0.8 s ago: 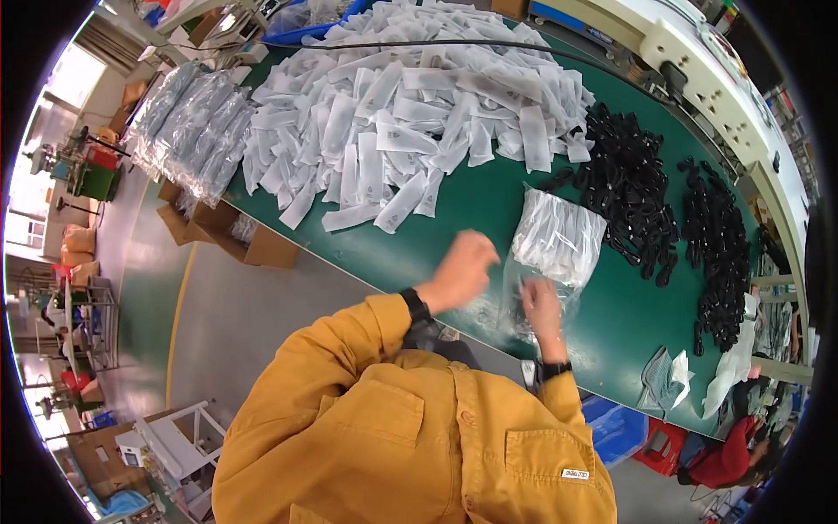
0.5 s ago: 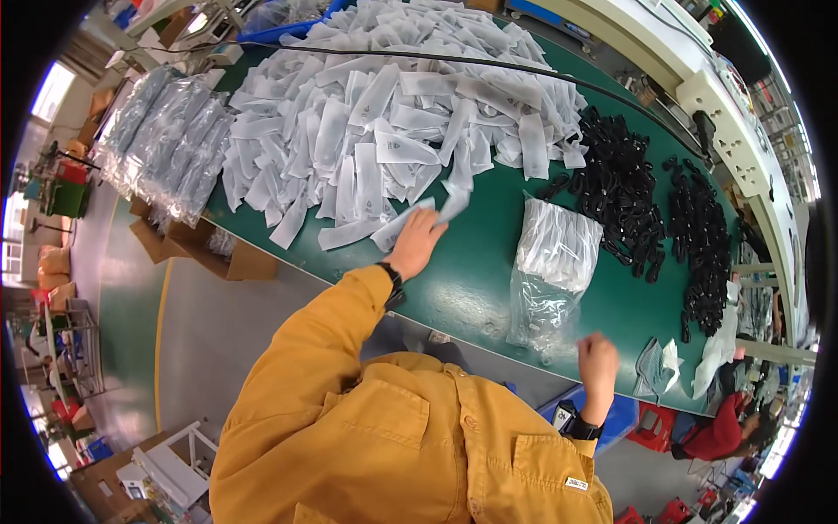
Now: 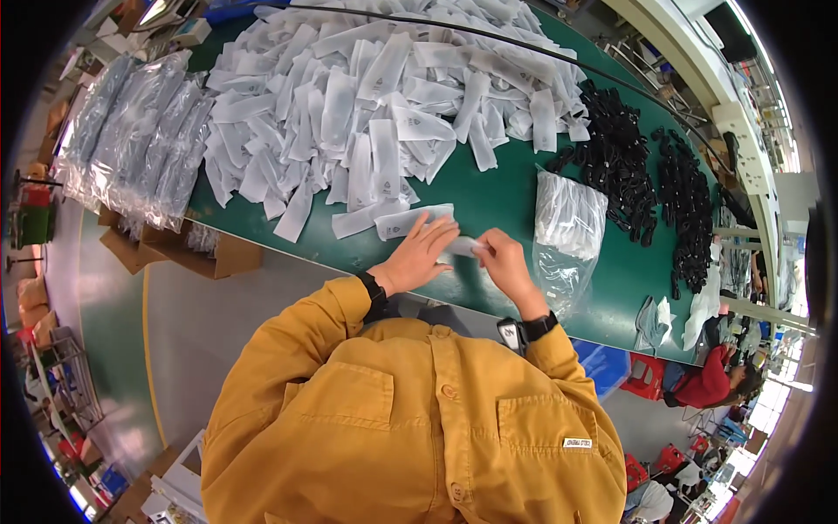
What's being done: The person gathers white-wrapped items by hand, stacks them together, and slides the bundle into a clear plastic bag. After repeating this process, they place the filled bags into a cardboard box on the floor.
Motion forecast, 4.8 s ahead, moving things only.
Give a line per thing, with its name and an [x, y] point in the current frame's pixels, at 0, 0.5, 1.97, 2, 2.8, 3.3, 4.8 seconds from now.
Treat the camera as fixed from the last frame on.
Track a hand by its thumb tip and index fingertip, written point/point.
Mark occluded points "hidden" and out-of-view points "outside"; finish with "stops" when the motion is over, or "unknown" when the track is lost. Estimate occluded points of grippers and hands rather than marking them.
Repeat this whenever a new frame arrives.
bundle of white-wrapped items: [461, 246] [432, 271] [429, 265] [430, 265] [425, 260] [425, 259] [444, 226]
white-wrapped item: [369, 216] [369, 216] [403, 221] [402, 225] [416, 246] hidden hidden
white-wrapped item: [385, 157] [385, 157] [385, 157] [385, 157] [385, 157] [398, 207] hidden
left hand: [447, 259]/[457, 243] [415, 275]/[416, 260] [414, 286]/[417, 263] [414, 286]/[417, 263] [408, 276]/[413, 255] [416, 280]/[410, 252] [440, 255]/[428, 225]
right hand: [479, 250]/[478, 237] [443, 230]/[444, 221] [433, 207]/[435, 205] [434, 214]/[436, 210] [440, 226]/[423, 222] [426, 191]/[422, 183] [455, 273]/[456, 253]

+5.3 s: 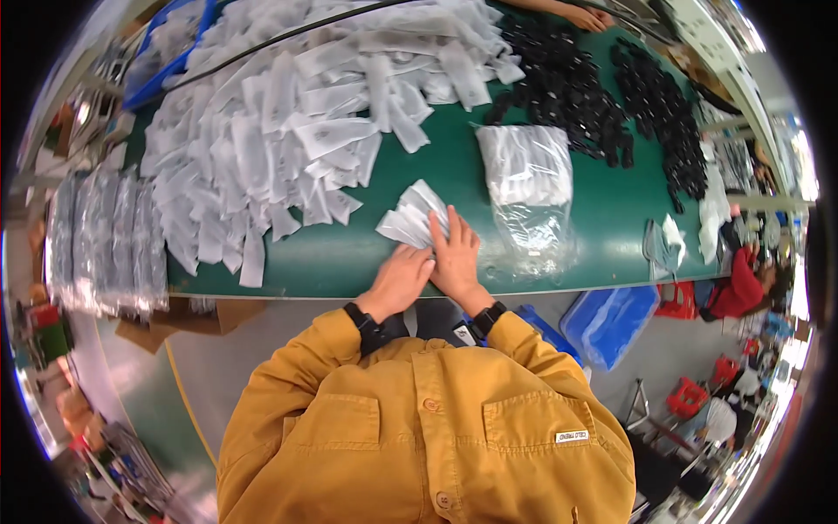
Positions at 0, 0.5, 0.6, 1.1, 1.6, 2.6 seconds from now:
bundle of white-wrapped items: [415, 219] [445, 287] [486, 320] [526, 228] [546, 223] [552, 218]
white-wrapped item: [407, 128] [407, 128] [407, 128] [407, 128] [407, 128] [431, 208]
white-wrapped item: hidden hidden hidden hidden [405, 98] [400, 183]
left hand: [426, 264]/[425, 253] [456, 254]/[452, 237] [480, 273]/[475, 245] [519, 265]/[521, 262] [443, 180]/[446, 161] [436, 253]/[420, 209]
right hand: [428, 255]/[434, 214] [453, 317]/[460, 272] [491, 352]/[506, 310] [507, 253]/[529, 234] [546, 249]/[565, 234] [427, 189]/[432, 184]

